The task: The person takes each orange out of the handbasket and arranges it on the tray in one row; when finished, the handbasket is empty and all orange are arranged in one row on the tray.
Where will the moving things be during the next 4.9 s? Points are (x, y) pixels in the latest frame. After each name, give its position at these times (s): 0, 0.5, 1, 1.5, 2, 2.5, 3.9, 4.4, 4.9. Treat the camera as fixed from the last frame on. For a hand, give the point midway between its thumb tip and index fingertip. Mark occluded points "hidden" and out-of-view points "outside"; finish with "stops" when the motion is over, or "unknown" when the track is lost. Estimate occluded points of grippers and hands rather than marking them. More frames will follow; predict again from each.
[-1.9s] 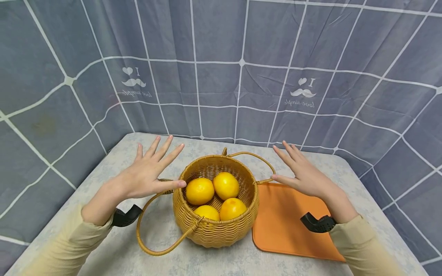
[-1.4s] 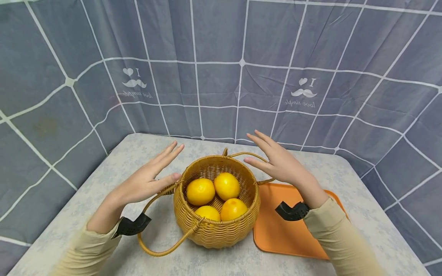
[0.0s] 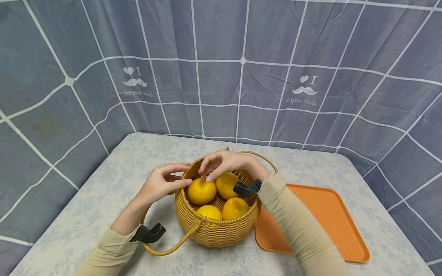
yellow orange: (202, 191) (202, 191) (201, 190) (202, 191) (204, 189) (210, 182) (275, 164) (289, 181) (286, 197)
right hand: (202, 177) (200, 183) (197, 187) (197, 190) (198, 187) (204, 178) (276, 158) (292, 174) (289, 191)

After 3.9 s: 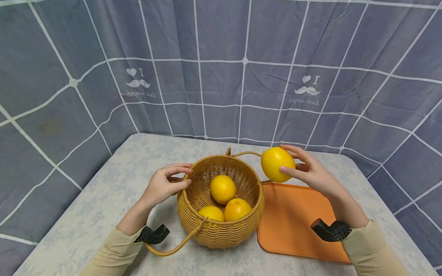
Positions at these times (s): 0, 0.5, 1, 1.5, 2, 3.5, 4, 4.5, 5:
yellow orange: (278, 164) (291, 181) (289, 197) (277, 206) (274, 207) (270, 204) stops
right hand: (279, 158) (294, 174) (292, 191) (278, 198) (274, 205) stops

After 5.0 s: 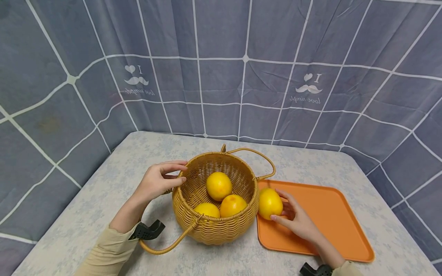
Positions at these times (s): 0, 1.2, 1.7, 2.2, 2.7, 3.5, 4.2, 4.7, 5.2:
yellow orange: (219, 186) (219, 186) (219, 186) (219, 186) (219, 186) (219, 186) (211, 192) stops
right hand: (271, 203) (273, 143) (231, 127) (204, 147) (202, 172) (201, 182) (203, 187) stops

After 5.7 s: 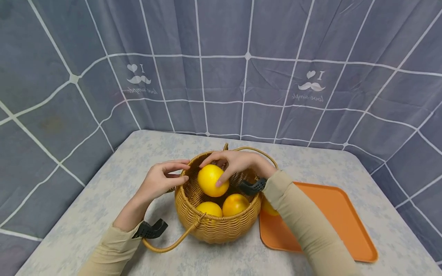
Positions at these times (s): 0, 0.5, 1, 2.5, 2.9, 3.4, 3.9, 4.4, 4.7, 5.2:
yellow orange: (213, 180) (233, 161) (269, 156) (304, 201) stops
right hand: (206, 176) (231, 153) (271, 148) (305, 193) (302, 196) (300, 194) (300, 196) (301, 196) (301, 196) (308, 184)

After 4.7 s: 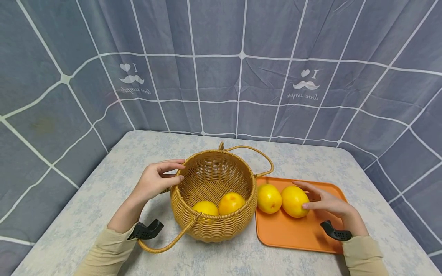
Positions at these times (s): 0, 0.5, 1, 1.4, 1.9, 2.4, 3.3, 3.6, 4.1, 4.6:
yellow orange: (296, 202) (288, 211) stops
right hand: (296, 194) (302, 183) (291, 154) (269, 137) (232, 136) (204, 158) (199, 188) (202, 196) (202, 198) (203, 202)

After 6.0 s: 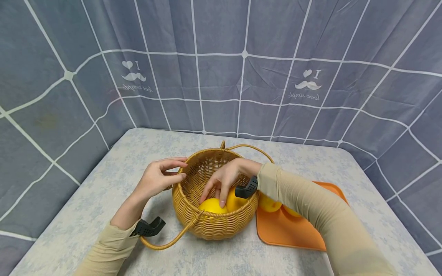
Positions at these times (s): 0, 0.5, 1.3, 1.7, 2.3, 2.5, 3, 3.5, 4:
yellow orange: (213, 206) (213, 206) (212, 199) (212, 186) (234, 170) (243, 167) (277, 157) (310, 164) (329, 181)
right hand: (208, 204) (209, 202) (209, 195) (212, 180) (237, 165) (247, 162) (283, 155) (317, 164) (337, 182)

